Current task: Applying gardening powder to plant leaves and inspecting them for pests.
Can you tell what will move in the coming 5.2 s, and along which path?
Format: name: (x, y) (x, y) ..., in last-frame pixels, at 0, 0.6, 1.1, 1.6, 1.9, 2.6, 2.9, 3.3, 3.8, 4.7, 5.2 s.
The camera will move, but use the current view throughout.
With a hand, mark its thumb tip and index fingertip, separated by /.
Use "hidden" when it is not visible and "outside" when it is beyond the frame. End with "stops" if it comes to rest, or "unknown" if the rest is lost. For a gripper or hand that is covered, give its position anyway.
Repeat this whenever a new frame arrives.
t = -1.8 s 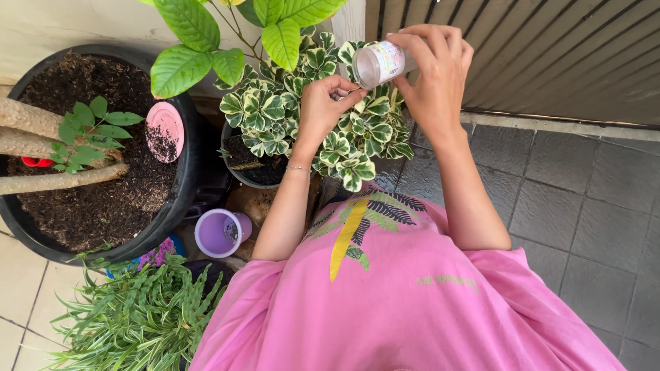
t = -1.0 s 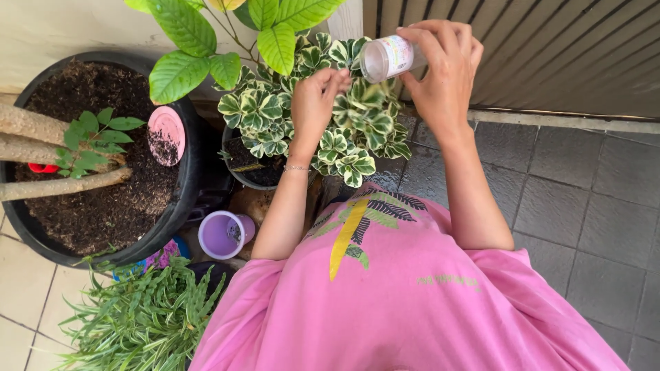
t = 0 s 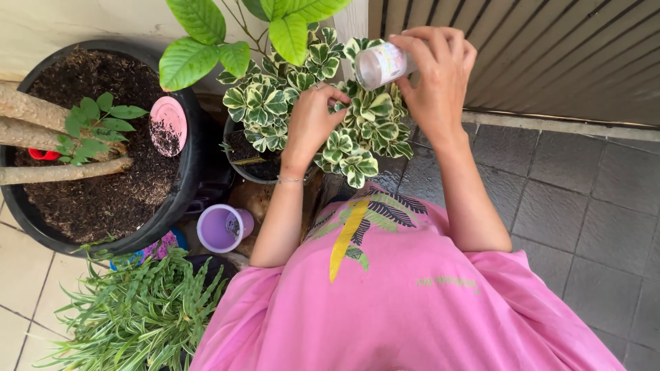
clear plastic jar with label: (392, 62) (382, 53) (382, 50) (388, 59) (419, 54) (416, 45) (402, 49) (364, 67) (327, 64) (319, 60) (352, 51)
left hand: (346, 110)/(344, 101) (341, 106)/(343, 88) (347, 105)/(345, 86) (345, 96)/(351, 86) (349, 98)/(353, 88) (265, 103)/(253, 91) (266, 107)/(255, 95) (276, 107)/(275, 94) (290, 98)/(287, 90) (291, 96)/(288, 90) (281, 96)/(278, 86)
right hand: (400, 80)/(399, 45) (393, 62)/(375, 46) (388, 60)/(373, 44) (392, 79)/(396, 37) (418, 78)/(427, 36) (412, 73)/(423, 30) (401, 76)/(410, 34) (373, 87)/(367, 51) (342, 69)/(316, 48) (334, 68)/(309, 44) (354, 79)/(350, 36)

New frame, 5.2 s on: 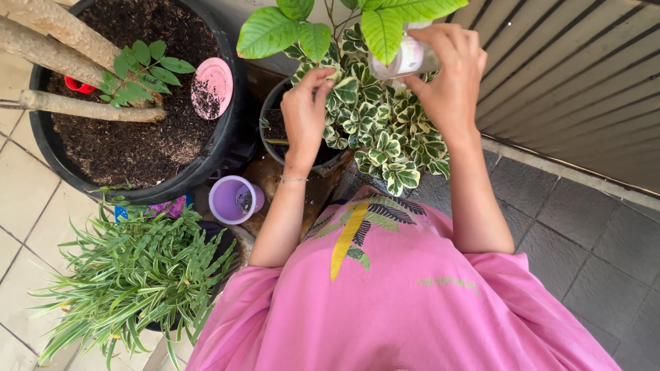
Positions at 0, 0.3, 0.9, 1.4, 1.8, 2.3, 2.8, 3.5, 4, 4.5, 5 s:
clear plastic jar with label: (412, 54) (431, 54) (451, 60) (456, 52) (455, 62) (419, 71) (414, 67) (416, 68) (435, 62) (457, 55) (502, 90)
left hand: (331, 82)/(330, 72) (329, 88)/(324, 77) (310, 98)/(303, 64) (350, 117)/(352, 98) (359, 113)/(350, 98) (363, 106)/(356, 103) (368, 108)/(362, 103) (372, 108)/(363, 103) (367, 98)/(361, 105) (362, 106)/(349, 86) (332, 129)/(319, 106)
right hand: (405, 82)/(416, 38) (426, 82)/(441, 40) (442, 87)/(461, 46) (453, 81)/(469, 41) (454, 87)/(469, 48) (431, 90)/(420, 61) (426, 77)/(409, 62) (431, 84)/(412, 62) (443, 77)/(442, 48) (440, 85)/(472, 45) (473, 111)/(520, 87)

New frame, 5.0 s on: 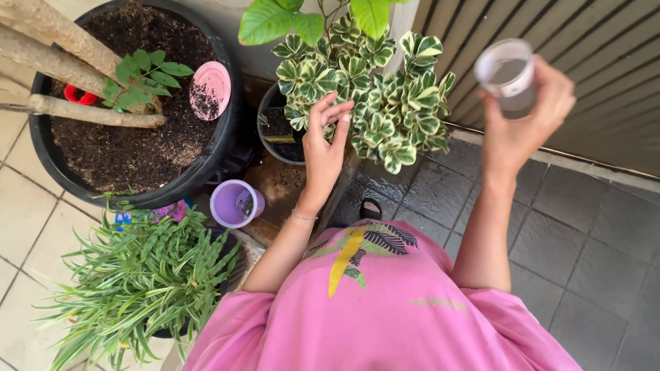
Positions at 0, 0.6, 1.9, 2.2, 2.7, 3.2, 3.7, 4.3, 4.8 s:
clear plastic jar with label: (508, 75) (426, 152) (411, 190) (417, 172) (424, 132) (411, 122) (382, 105) (371, 99) (353, 103)
left hand: (347, 116)/(335, 94) (282, 180)/(268, 163) (233, 220)/(219, 206) (280, 198)/(264, 174) (311, 158)/(321, 128) (316, 145)/(322, 134) (319, 145)/(326, 133) (321, 142)/(328, 130) (329, 139)/(335, 128)
right hand: (481, 97)/(525, 71) (412, 169)/(434, 150) (403, 206)/(420, 189) (408, 192)/(428, 171) (414, 151)/(434, 123) (413, 142)/(420, 110) (396, 119)/(383, 91) (386, 104)/(369, 87) (364, 105)/(348, 90)

